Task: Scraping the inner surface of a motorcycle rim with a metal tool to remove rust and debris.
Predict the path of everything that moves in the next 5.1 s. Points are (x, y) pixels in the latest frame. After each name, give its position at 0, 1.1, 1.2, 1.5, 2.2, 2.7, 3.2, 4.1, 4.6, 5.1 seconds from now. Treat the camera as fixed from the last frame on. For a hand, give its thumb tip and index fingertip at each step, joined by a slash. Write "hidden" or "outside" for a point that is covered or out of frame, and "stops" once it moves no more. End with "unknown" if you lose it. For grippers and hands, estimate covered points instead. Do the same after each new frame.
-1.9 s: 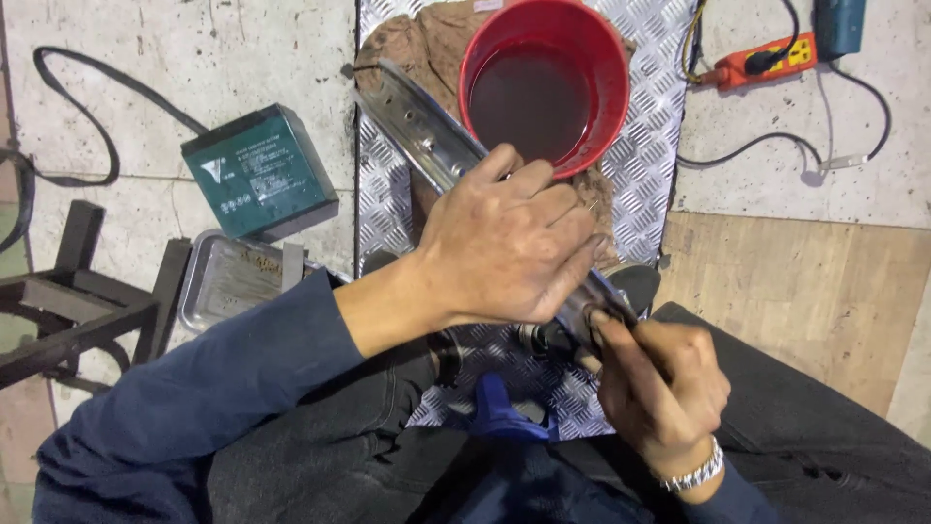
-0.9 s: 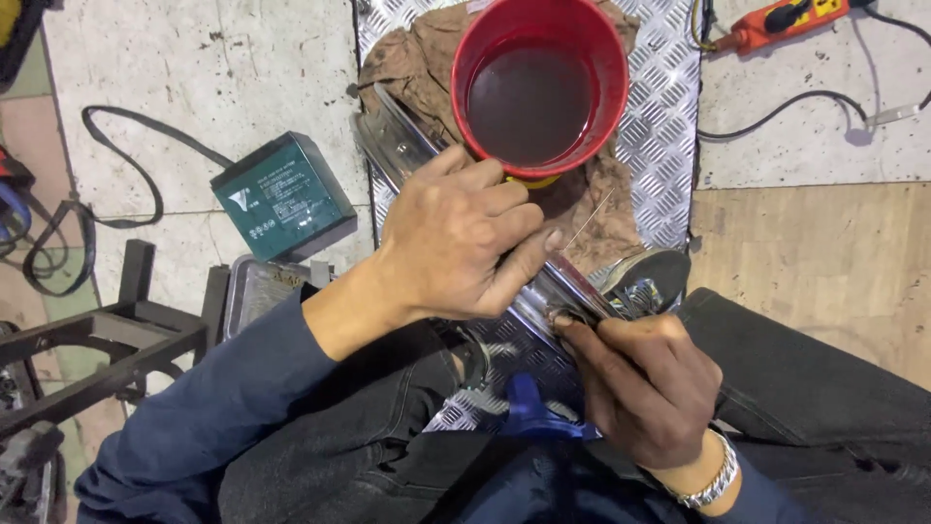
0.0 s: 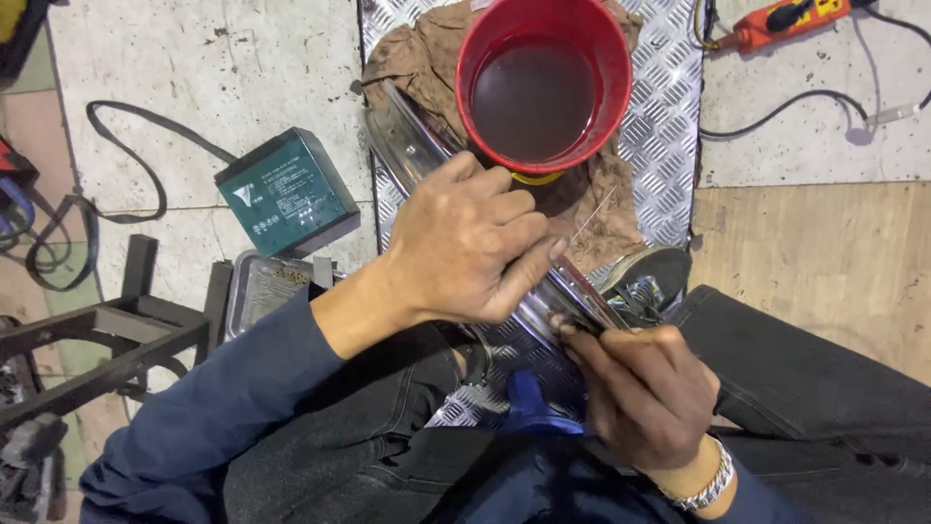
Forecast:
small dark red piece of sandpaper: (567, 323) (564, 319) (564, 324) (574, 328) (553, 318) (578, 339) (571, 337) (573, 337) (568, 333) (559, 325)
left hand: (557, 243)/(521, 247) (559, 243)/(520, 244) (556, 246)/(523, 244) (569, 252)/(565, 225) (569, 253)/(556, 229) (567, 258)/(562, 228) (565, 260)/(523, 266) stops
right hand: (575, 346)/(576, 334) (572, 338)/(565, 325) (581, 344)/(568, 334) (588, 348)/(578, 338) (563, 336)/(557, 320) (592, 367)/(585, 348) (579, 356)/(572, 341) (586, 363)/(579, 347) (579, 357)/(568, 338) (569, 347)/(563, 329)

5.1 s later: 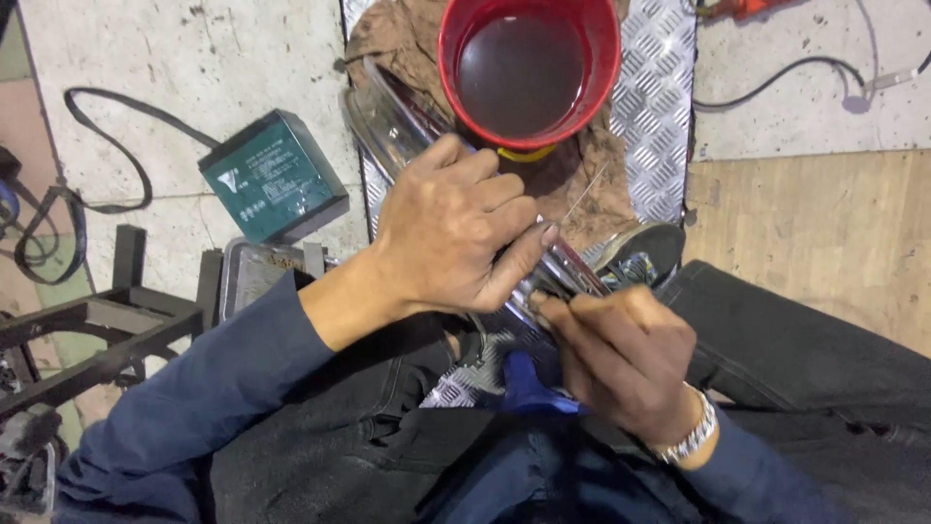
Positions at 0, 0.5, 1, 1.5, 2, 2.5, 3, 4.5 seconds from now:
chrome motorcycle rim: (483, 211) (483, 211) (492, 213) (482, 215) (500, 217) (521, 202) (503, 217) (505, 211)
thin metal spoke: (582, 195) (582, 195) (582, 195) (582, 195) (582, 195) (582, 195) hidden (729, 345)
small dark red piece of sandpaper: (543, 297) (542, 299) (557, 314) (540, 302) (632, 252) (610, 175) hidden hidden
left hand: (552, 226)/(507, 231) (548, 230)/(507, 238) (553, 235)/(503, 242) (552, 238)/(513, 237) (504, 197)/(456, 224) (488, 182)/(441, 214) (498, 188)/(456, 213) (488, 171)/(450, 197)
right hand: (553, 320)/(546, 301) (548, 325)/(550, 309) (570, 334)/(559, 320) (549, 324)/(542, 306) (638, 248)/(643, 258) (614, 181)/(606, 171) (605, 176)/(615, 179) (591, 322)/(610, 306)

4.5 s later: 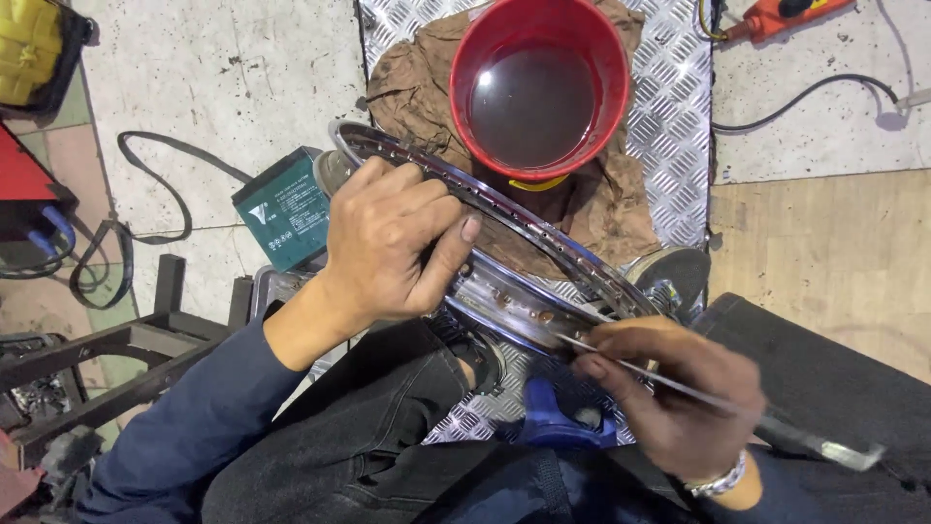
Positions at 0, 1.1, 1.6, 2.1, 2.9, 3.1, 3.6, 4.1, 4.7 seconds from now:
chrome motorcycle rim: (492, 255) (543, 248) (538, 247) (537, 248) (537, 244) (534, 244) (531, 243) (513, 245) (484, 255)
thin metal spoke: (713, 399) (699, 402) (689, 399) (696, 397) (695, 391) (709, 399) (701, 395) (799, 318) (608, 188)
left hand: (472, 217)/(440, 241) (481, 213)/(443, 237) (478, 211)/(437, 238) (477, 213)/(435, 239) (475, 209)/(436, 237) (471, 206)/(430, 233) (468, 204)/(423, 235) (462, 206)/(433, 229) (454, 218)/(418, 235)
right hand: (581, 365)/(601, 349) (598, 358)/(594, 346) (590, 363)/(588, 348) (597, 366)/(587, 347) (595, 370)/(589, 356) (615, 361)/(611, 353) (603, 355)/(599, 348) (733, 236)/(719, 230) (601, 211)/(601, 189)

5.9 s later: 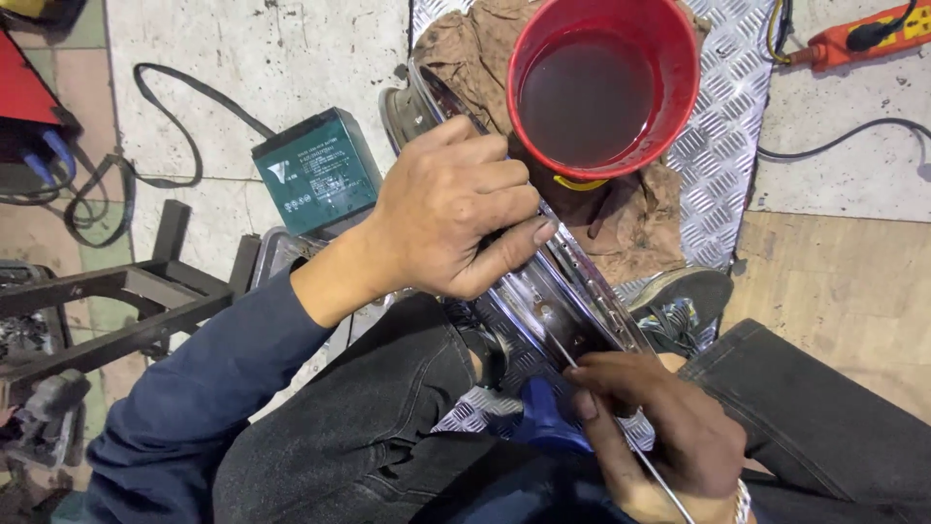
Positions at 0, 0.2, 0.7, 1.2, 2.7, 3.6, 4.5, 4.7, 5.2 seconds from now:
chrome motorcycle rim: (521, 240) (532, 242) (565, 246) (574, 267) (585, 269) (591, 274) (600, 262) stops
thin metal spoke: (628, 437) (630, 427) (654, 425) (632, 444) (650, 445) (649, 455) (655, 459) (669, 450) (672, 451)
left hand: (552, 222)/(499, 226) (551, 226)/(502, 227) (555, 223)/(504, 232) (579, 271)/(525, 281) (564, 247)/(512, 260) (572, 254)/(516, 266) (593, 241)/(539, 255) (600, 235)/(545, 256) (601, 239)/(544, 256)
right hand: (579, 390)/(572, 383) (578, 380)/(585, 382) (580, 373)/(600, 374) (569, 379)/(572, 369) (584, 392)/(573, 397) (581, 402)/(566, 411) (616, 401)/(602, 403) (635, 385)/(621, 388) (635, 376)/(638, 397)

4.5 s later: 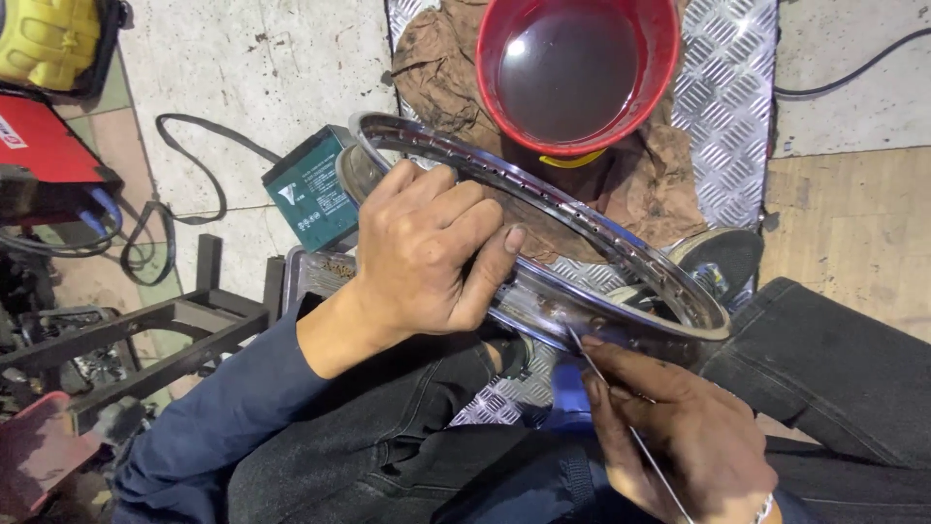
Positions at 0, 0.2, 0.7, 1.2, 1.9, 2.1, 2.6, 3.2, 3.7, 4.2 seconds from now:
chrome motorcycle rim: (531, 245) (533, 244) (528, 241) (533, 240) (520, 227) (512, 229) (504, 235) (505, 232) (495, 242) (494, 249)
thin metal spoke: (637, 440) (643, 430) (633, 431) (682, 419) (668, 400) (663, 403) (645, 410) (664, 398) (662, 415) (685, 416)
left hand: (515, 226)/(474, 246) (523, 218)/(481, 246) (525, 221)/(479, 246) (517, 228)/(498, 218) (464, 242)/(473, 203) (441, 260)/(455, 210) (485, 227)/(461, 247) (489, 228)/(463, 244) (490, 232)/(464, 248) (495, 240)/(465, 255)
right hand: (591, 383)/(583, 386) (602, 365)/(595, 370) (592, 357)/(599, 378) (608, 347)/(628, 382) (609, 352)/(638, 369) (603, 353)/(634, 377) (574, 348)/(607, 382) (585, 342)/(612, 366) (576, 351)/(608, 384) (587, 360)/(616, 389)

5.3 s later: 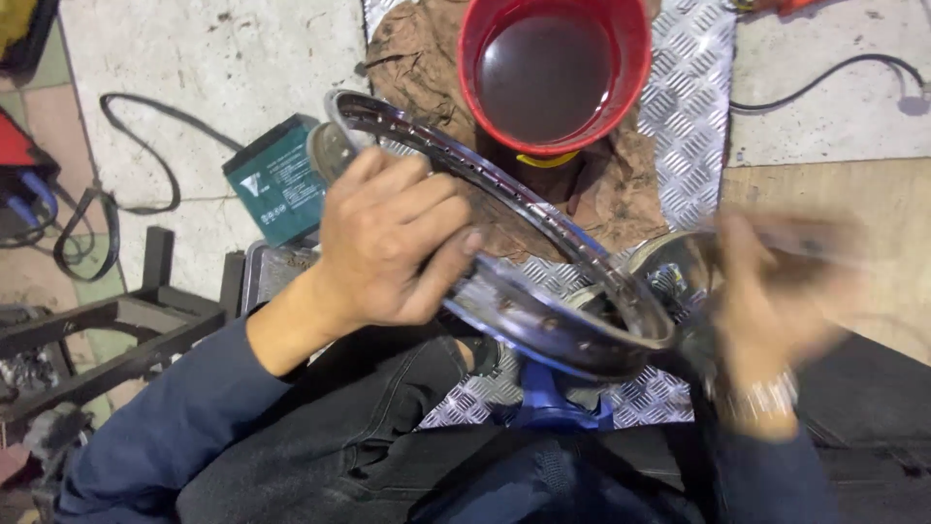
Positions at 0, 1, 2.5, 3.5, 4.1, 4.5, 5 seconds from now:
chrome motorcycle rim: (492, 236) (489, 265) (448, 226) (459, 234) (453, 229) stops
thin metal spoke: (786, 247) hidden (570, 174) stops
small dark red piece of sandpaper: hidden (609, 154) (574, 281) (602, 284) (606, 279) (594, 274) (605, 280)
left hand: (479, 232)/(449, 240) (430, 145)/(452, 152) (493, 188)/(482, 185) (510, 215)/(490, 210) (515, 217)/(490, 212) (517, 214)/(502, 206) (518, 217)/(505, 201)
right hand: (717, 215)/(754, 226) (627, 169)/(611, 149) (580, 312)/(574, 279) (563, 339)/(588, 292) (573, 331)/(594, 289) (557, 330)/(588, 292) (593, 315)/(599, 295)

